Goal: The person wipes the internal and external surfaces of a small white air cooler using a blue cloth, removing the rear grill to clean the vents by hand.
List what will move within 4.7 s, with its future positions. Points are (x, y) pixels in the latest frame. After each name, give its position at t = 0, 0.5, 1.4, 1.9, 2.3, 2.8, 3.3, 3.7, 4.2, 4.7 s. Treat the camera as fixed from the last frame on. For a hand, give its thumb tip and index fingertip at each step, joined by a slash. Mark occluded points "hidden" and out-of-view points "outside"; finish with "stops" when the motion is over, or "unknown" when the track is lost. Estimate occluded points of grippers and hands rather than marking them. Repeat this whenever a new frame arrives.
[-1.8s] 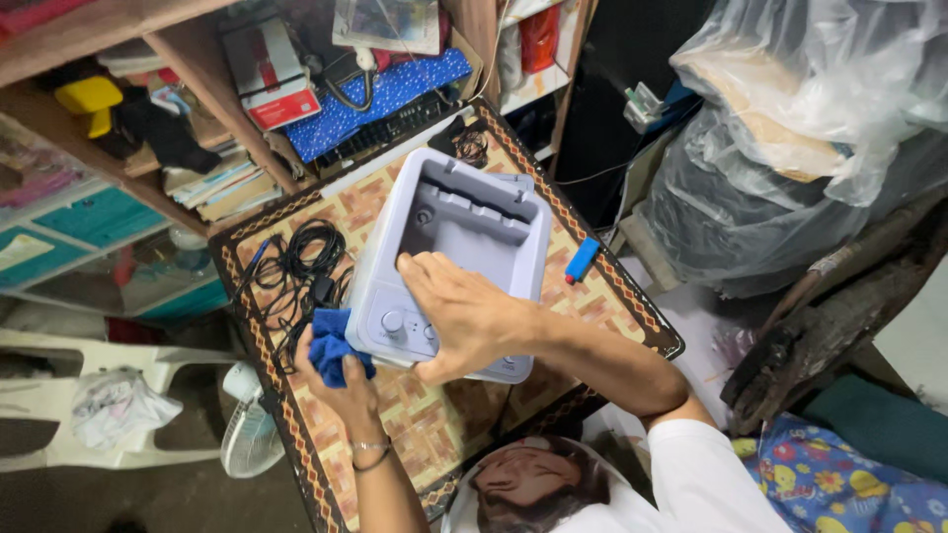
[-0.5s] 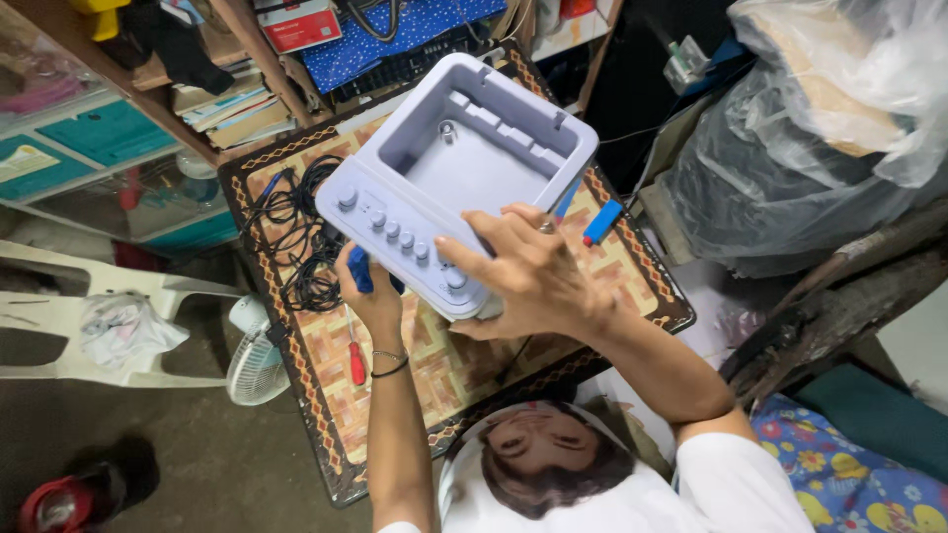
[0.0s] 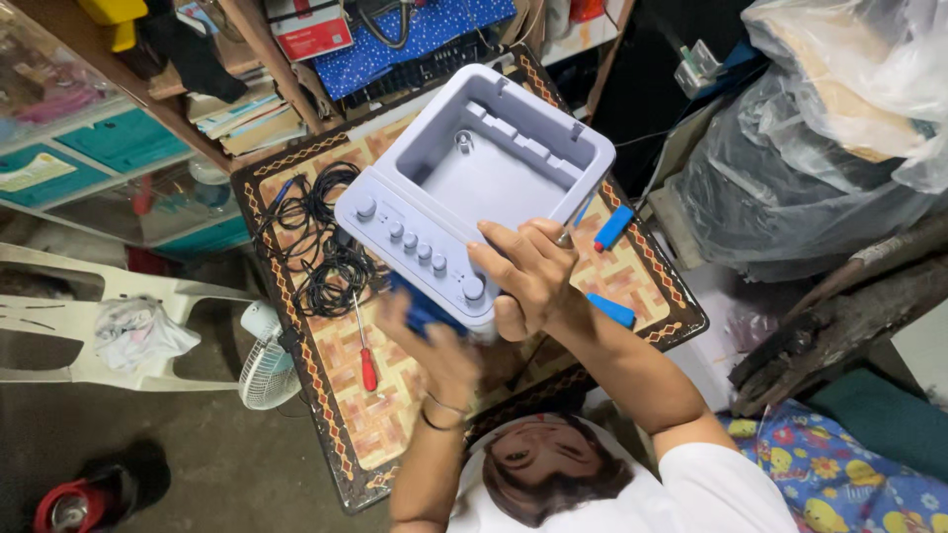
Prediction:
small white air cooler: (474, 200) (469, 191) (468, 189) (464, 182) (467, 184) (464, 181) (454, 177) (449, 194) (444, 173) (440, 164)
blue cloth: (425, 309) (365, 260) (445, 326) (447, 330) (386, 281) (366, 294) (358, 312) (471, 304) (455, 302) (394, 280)
left hand: (437, 326)/(401, 289) (364, 251)/(343, 237) (457, 334)/(454, 315) (464, 343)/(459, 322) (393, 284)/(385, 264) (374, 301)/(355, 285) (383, 307)/(332, 305) (498, 311)/(489, 306) (486, 297)/(467, 294) (408, 295)/(389, 280)
right hand: (495, 291)/(476, 241) (485, 282)/(468, 232) (486, 283)/(469, 240) (480, 288)/(464, 242) (479, 314)/(463, 247) (421, 303)/(422, 238) (457, 281)/(451, 228) (491, 273)/(532, 237) (487, 284)/(477, 255) (447, 300)/(445, 258)

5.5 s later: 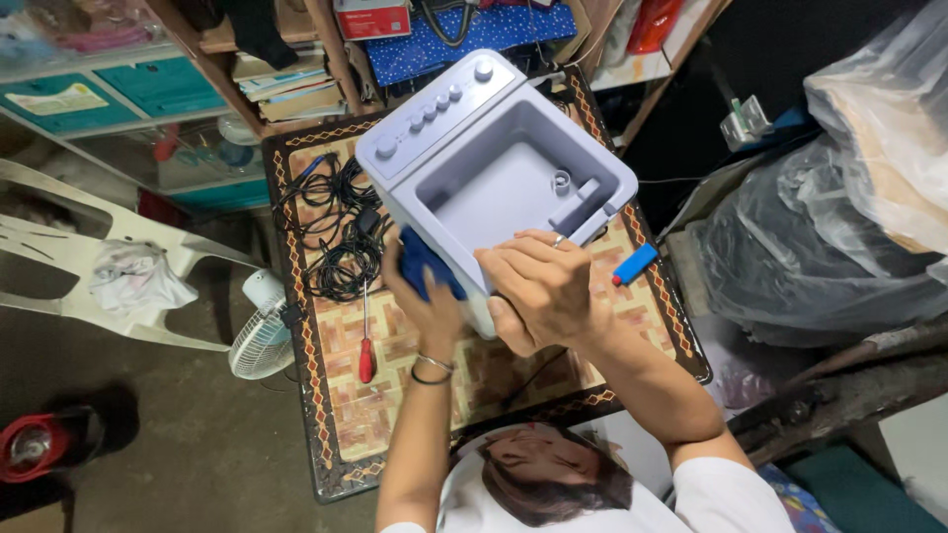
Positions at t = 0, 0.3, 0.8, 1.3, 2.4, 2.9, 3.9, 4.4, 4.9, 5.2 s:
small white air cooler: (493, 182) (478, 178) (468, 190) (472, 189) (484, 173) (487, 167) (474, 175) (490, 202) (498, 186) (500, 182)
blue cloth: (427, 266) (452, 290) (379, 255) (415, 285) (405, 258) (427, 277) (422, 310) (385, 297) (416, 285) (513, 308)
left hand: (428, 265)/(390, 241) (463, 306)/(426, 269) (389, 264)/(375, 255) (443, 284)/(419, 289) (412, 256)/(394, 247) (450, 286)/(424, 267) (427, 300)/(407, 279) (392, 302)/(372, 272) (440, 288)/(413, 280) (547, 317)/(540, 321)
right hand: (493, 297)/(480, 254) (499, 310)/(487, 255) (511, 312)/(494, 269) (492, 308)/(486, 264) (469, 290)/(468, 245) (475, 303)/(460, 235) (502, 265)/(547, 204) (514, 300)/(518, 253) (539, 290)/(553, 278) (542, 288)/(555, 279)

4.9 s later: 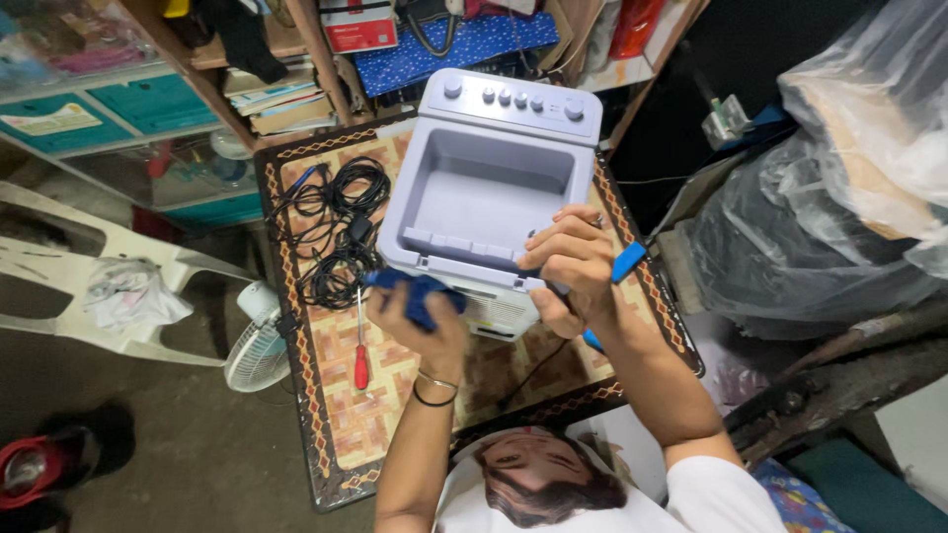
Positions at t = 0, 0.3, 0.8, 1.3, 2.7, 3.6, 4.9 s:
blue cloth: (418, 295) (512, 313) (514, 319) (438, 303) (442, 305) (425, 296) (450, 303)
left hand: (441, 296)/(415, 289) (546, 320)/(539, 325) (532, 319)/(516, 311) (455, 293)/(436, 284) (458, 301)/(449, 281) (437, 285)/(420, 285) (462, 290)/(449, 297)

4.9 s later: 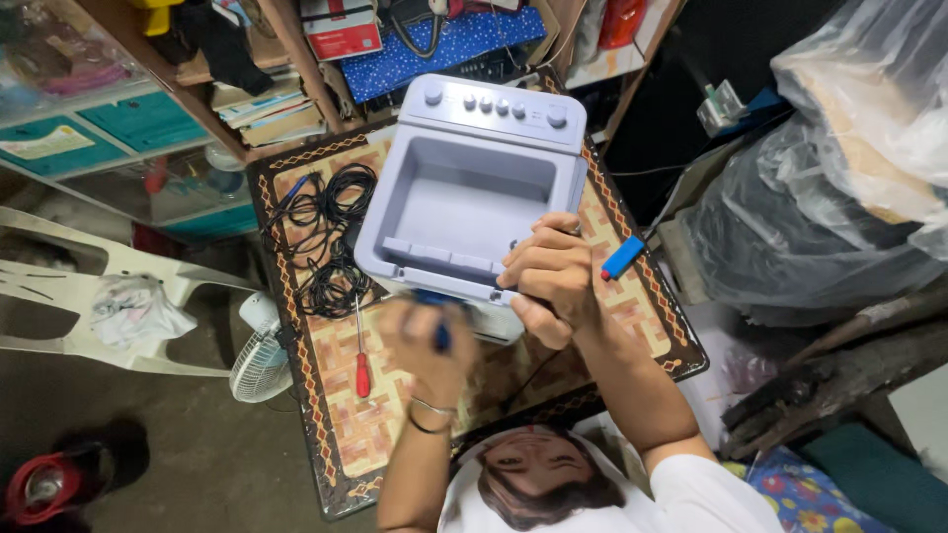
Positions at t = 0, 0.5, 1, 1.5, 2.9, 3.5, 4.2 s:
small white air cooler: (472, 200) (476, 199) (478, 200) (470, 204) (480, 237) (487, 238) (485, 246)
blue cloth: (438, 317) (414, 310) (417, 308) (440, 324) (383, 316) (405, 337) (398, 359)
left hand: (450, 302)/(437, 311) (418, 299)/(404, 303) (429, 298)/(409, 302) (461, 315)/(438, 319) (377, 313)/(364, 299) (414, 341)/(394, 312) (423, 364)/(372, 341)
right hand: (521, 307)/(533, 298) (529, 308)/(532, 293) (528, 314)/(520, 293) (513, 325)/(506, 304) (535, 274)/(535, 274) (532, 280)/(532, 281) (519, 288)/(523, 290)

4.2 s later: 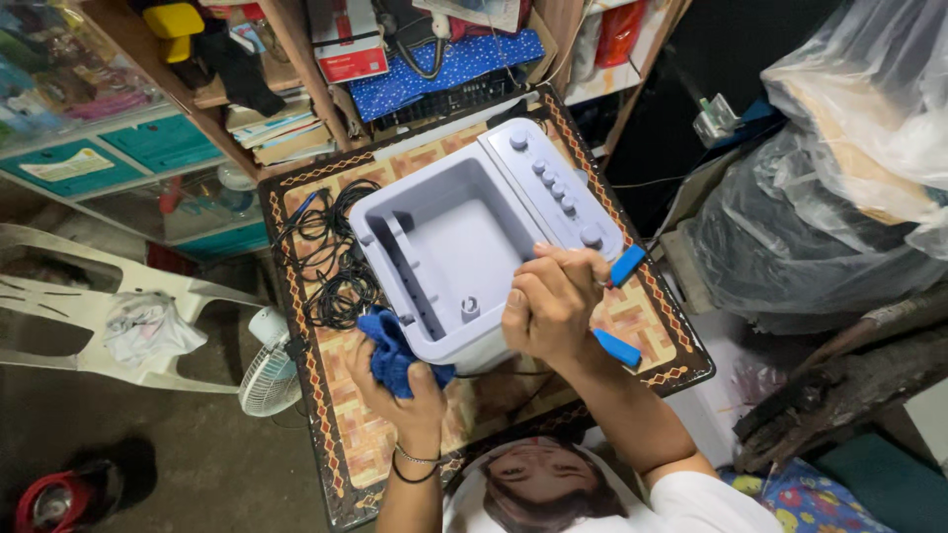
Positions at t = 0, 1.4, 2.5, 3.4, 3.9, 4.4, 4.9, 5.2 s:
small white air cooler: (481, 243) (498, 247) (493, 262) (494, 272) (491, 265) (493, 243) (475, 248) (501, 248)
blue cloth: (397, 354) (396, 353) (409, 359) (387, 354) (381, 349) (387, 336) (382, 350) (414, 361)
left hand: (421, 358)/(372, 336) (395, 373)/(380, 339) (402, 380)/(394, 355) (380, 366)/(365, 333) (372, 358)/(362, 325) (398, 363)/(362, 310) (371, 355)/(345, 333) (429, 372)/(388, 345)
right hand: (514, 284)/(518, 286) (495, 329)/(503, 308) (414, 270)/(419, 261) (427, 305)/(428, 285) (411, 302)/(412, 297) (426, 298)/(424, 288) (454, 239)/(446, 230) (448, 154)/(441, 151)

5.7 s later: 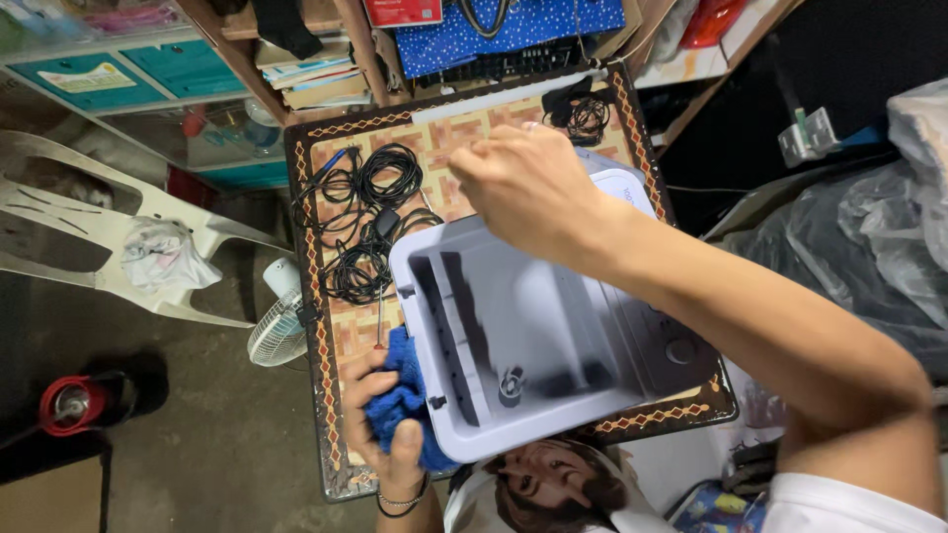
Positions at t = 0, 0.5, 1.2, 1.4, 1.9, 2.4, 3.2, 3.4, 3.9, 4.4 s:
small white air cooler: (548, 314) (546, 312) (528, 302) (543, 299) (552, 308) (562, 304) (550, 285) (530, 284) (534, 283) (501, 282)
blue cloth: (403, 401) (403, 383) (359, 310) (394, 364) (393, 356) (403, 369) (417, 303) (384, 301) (427, 325) (430, 368)
left hand: (413, 425)/(390, 376) (392, 416)/(401, 370) (381, 324)/(365, 313) (414, 367)/(408, 361) (402, 367)/(382, 344) (421, 376)/(415, 354) (425, 292)/(411, 275) (397, 319)/(354, 281) (444, 324)/(426, 307) (472, 365)/(444, 366)
right hand: (472, 183)/(470, 177) (498, 462)/(514, 388) (483, 444)/(546, 392) (477, 445)/(541, 390) (460, 448)/(537, 404) (458, 440)/(537, 397) (483, 435)/(549, 368) (461, 448)/(516, 367) (530, 388)/(534, 371) (562, 385)/(555, 360)

